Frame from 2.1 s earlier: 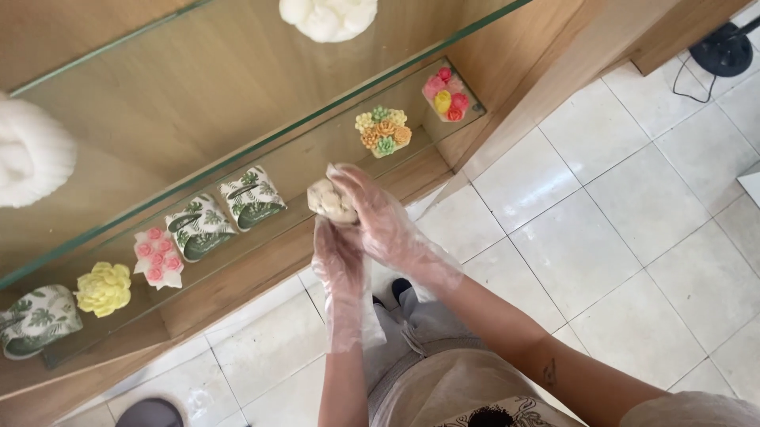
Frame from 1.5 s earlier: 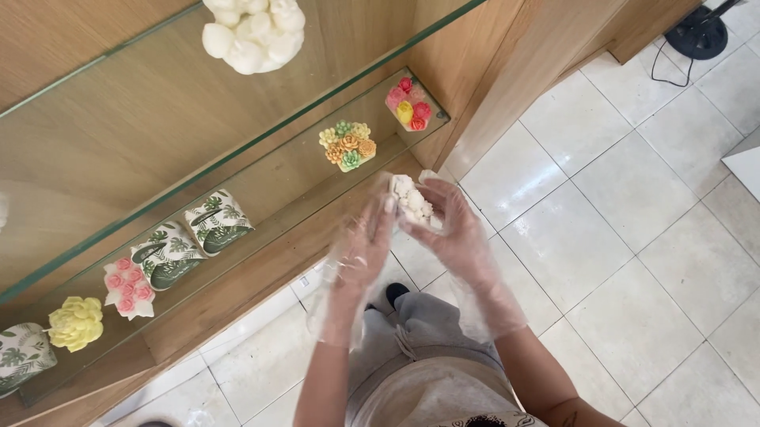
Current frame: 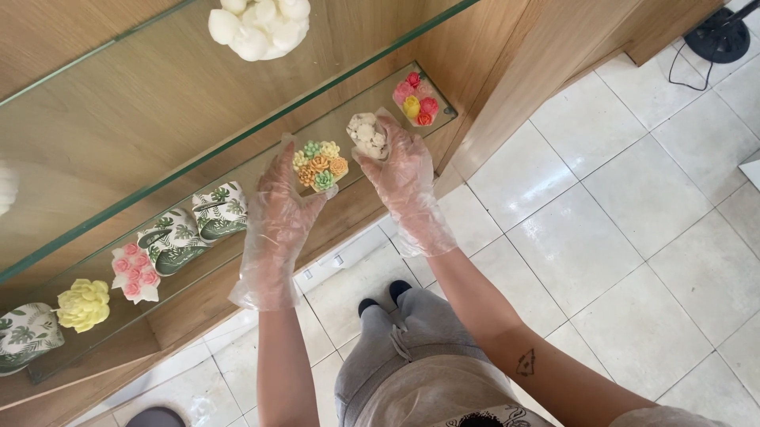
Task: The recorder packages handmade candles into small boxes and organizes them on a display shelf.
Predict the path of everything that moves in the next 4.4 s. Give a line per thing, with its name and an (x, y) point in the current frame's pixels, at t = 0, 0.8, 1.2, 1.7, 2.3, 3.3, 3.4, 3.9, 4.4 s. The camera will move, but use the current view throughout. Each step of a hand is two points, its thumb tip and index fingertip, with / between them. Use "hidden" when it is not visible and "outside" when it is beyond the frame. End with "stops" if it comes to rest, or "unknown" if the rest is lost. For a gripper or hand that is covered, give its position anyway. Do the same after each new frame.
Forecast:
white hexagonal flower candle: (368, 135) (369, 126) (371, 117) (374, 114) (374, 114) (369, 134) stops
orange and green succulent candle: (318, 165) (349, 161) hidden hidden hidden (322, 172) (322, 176) (317, 177) (287, 192)
red, pink and yellow flower candle: (416, 100) (416, 100) (426, 80) (423, 78) (417, 82) (407, 112) stops
left hand: (335, 194)/(292, 142) (383, 165)/(338, 94) (382, 144)/(350, 81) (378, 142)/(345, 80) (383, 137)/(350, 74) (348, 225)/(299, 197) (348, 225)/(300, 198) (342, 226)/(296, 194) (344, 222)/(292, 196)
right hand: (358, 154)/(379, 119) (416, 126)/(461, 85) (409, 109)/(450, 71) (409, 105)/(446, 66) (408, 108)/(443, 72) (355, 221)/(363, 187) (352, 220)/(360, 184) (352, 217)/(360, 182) (355, 224)/(361, 187)

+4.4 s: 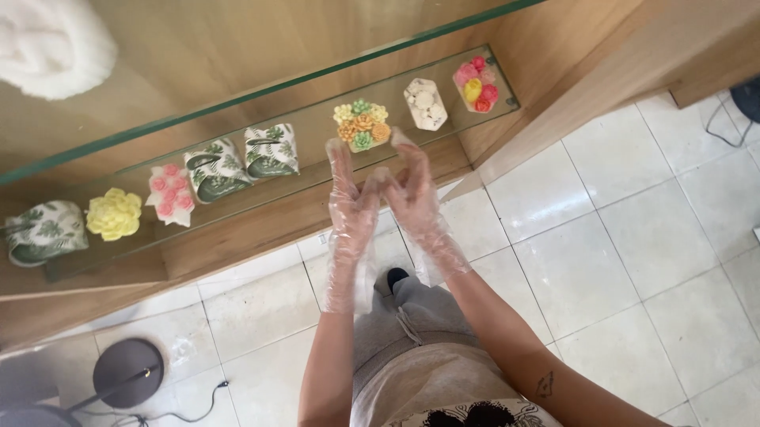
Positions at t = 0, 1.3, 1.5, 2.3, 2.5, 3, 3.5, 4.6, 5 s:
leaf-print gift box: (272, 151) (259, 142) (260, 140) (252, 144) (256, 148) stops
leaf-print gift box: (217, 170) (217, 170) (217, 170) (217, 170) (217, 170) (240, 153) (258, 146) (270, 142) (277, 140)
left hand: (374, 181)/(330, 145) (317, 253)/(263, 231) (318, 255)/(266, 233) (315, 252)/(266, 233) (316, 254)/(267, 233) (308, 256)/(259, 235) (305, 259)/(258, 234) (305, 259)/(260, 234) (307, 258)/(265, 234)
right hand: (384, 184)/(398, 149) (260, 127)/(264, 113) (263, 125)/(265, 111) (259, 126)/(258, 106) (215, 144)/(214, 121) (223, 147)/(222, 132) (237, 142)/(241, 126) (248, 140)/(249, 124) (252, 140)/(253, 125)

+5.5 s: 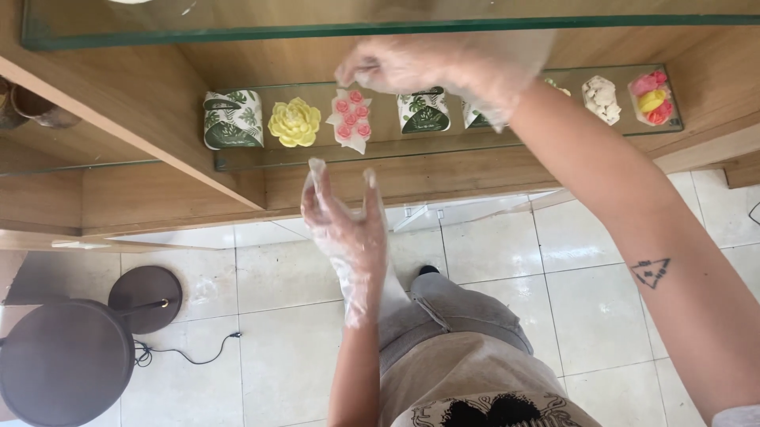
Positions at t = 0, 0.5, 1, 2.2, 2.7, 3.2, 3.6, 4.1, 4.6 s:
pink rose candle on white base: (350, 120) (336, 118) (338, 116) (381, 110) (381, 110) (381, 110) (381, 110) (381, 110) hidden
yellow flower candle: (294, 122) (294, 122) (294, 122) (291, 120) (334, 111) (334, 111) (334, 111) (334, 111) hidden
left hand: (368, 179)/(320, 165) (357, 150)/(317, 134) (361, 151)/(321, 128) (336, 151)/(277, 140) (345, 162)/(284, 149) (456, 282)/(446, 242) (584, 358)/(585, 318) outside outside
right hand: (360, 85)/(347, 78) (343, 91)/(322, 95) (339, 94)/(318, 92) (292, 99)/(291, 99) (303, 96)/(292, 80) (546, 294)/(527, 288) outside outside outside

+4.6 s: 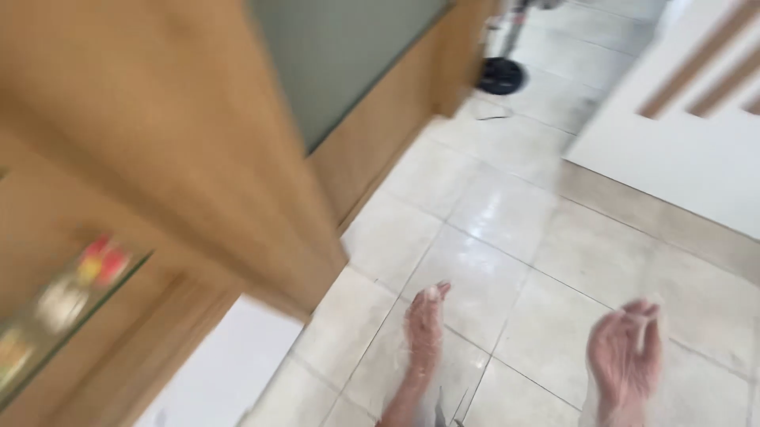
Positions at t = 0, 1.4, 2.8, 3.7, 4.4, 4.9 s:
left hand: (438, 294)/(445, 287) outside outside outside outside outside
right hand: (655, 320)/(658, 313) outside outside outside outside outside

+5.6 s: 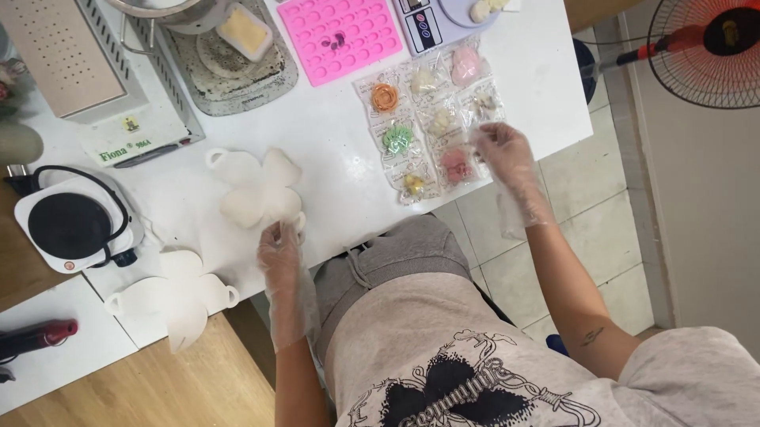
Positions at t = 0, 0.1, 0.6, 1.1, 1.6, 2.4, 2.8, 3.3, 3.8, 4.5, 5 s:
petal-flap paper box, white inside: (259, 190) (256, 189) (275, 183) (273, 177) (273, 152) (285, 126) (296, 135) (293, 133) (288, 128) (286, 141) (301, 129)
orange flower candle in clear packet: (384, 97) (384, 97) (384, 97) (384, 97) (409, 57) (286, 32) (276, 127) stops
left hand: (289, 223)/(288, 224) (291, 223)/(290, 222) (288, 221)/(283, 222) (263, 207)/(218, 213) (245, 176)/(238, 176) (260, 150)/(256, 149) (270, 149)/(266, 146) (268, 148)/(265, 145) (268, 147)/(261, 142) (263, 175)/(237, 151) (267, 139)/(268, 132)
right hand: (475, 134)/(479, 128) (458, 153)/(461, 148) (464, 126)/(467, 120) (418, 83)/(423, 33) (423, 80)/(432, 44) (336, 36)/outside (277, 127)/(288, 101) (282, 132)/(290, 110) (292, 100)/(294, 96) (349, 100)/(354, 102) (339, 103)/(336, 114)

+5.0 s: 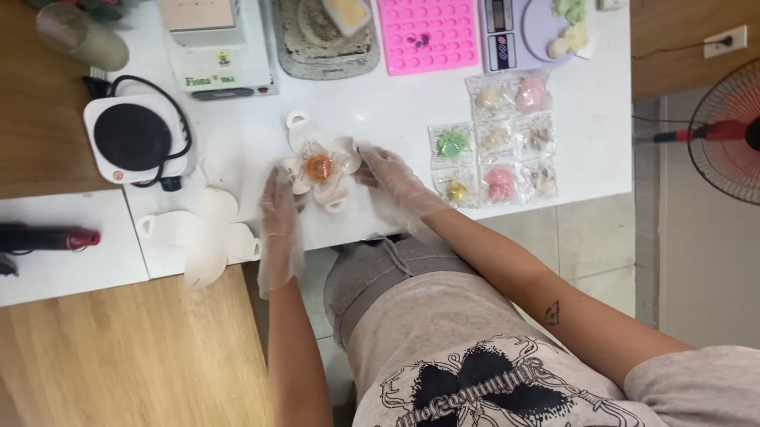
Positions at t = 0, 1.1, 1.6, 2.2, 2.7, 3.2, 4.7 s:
petal-flap paper box, white inside: (317, 166) (317, 185) (335, 169) (340, 167) (337, 164) (336, 157) (351, 164)
orange flower candle in clear packet: (317, 167) (322, 184) (337, 168) (342, 169) (338, 167) hidden hidden
left hand: (285, 177)/(284, 167) (292, 163)/(285, 155) (311, 181)/(294, 165) (329, 180)/(314, 159) (325, 173)/(307, 150) (353, 177)/(324, 151) (337, 177)/(338, 151)
right hand: (362, 146)/(355, 154) (350, 209)/(351, 209) (367, 166)/(369, 156) (354, 166)/(358, 151) (349, 170)/(359, 150) (346, 170)/(349, 146) (361, 167)/(353, 155)

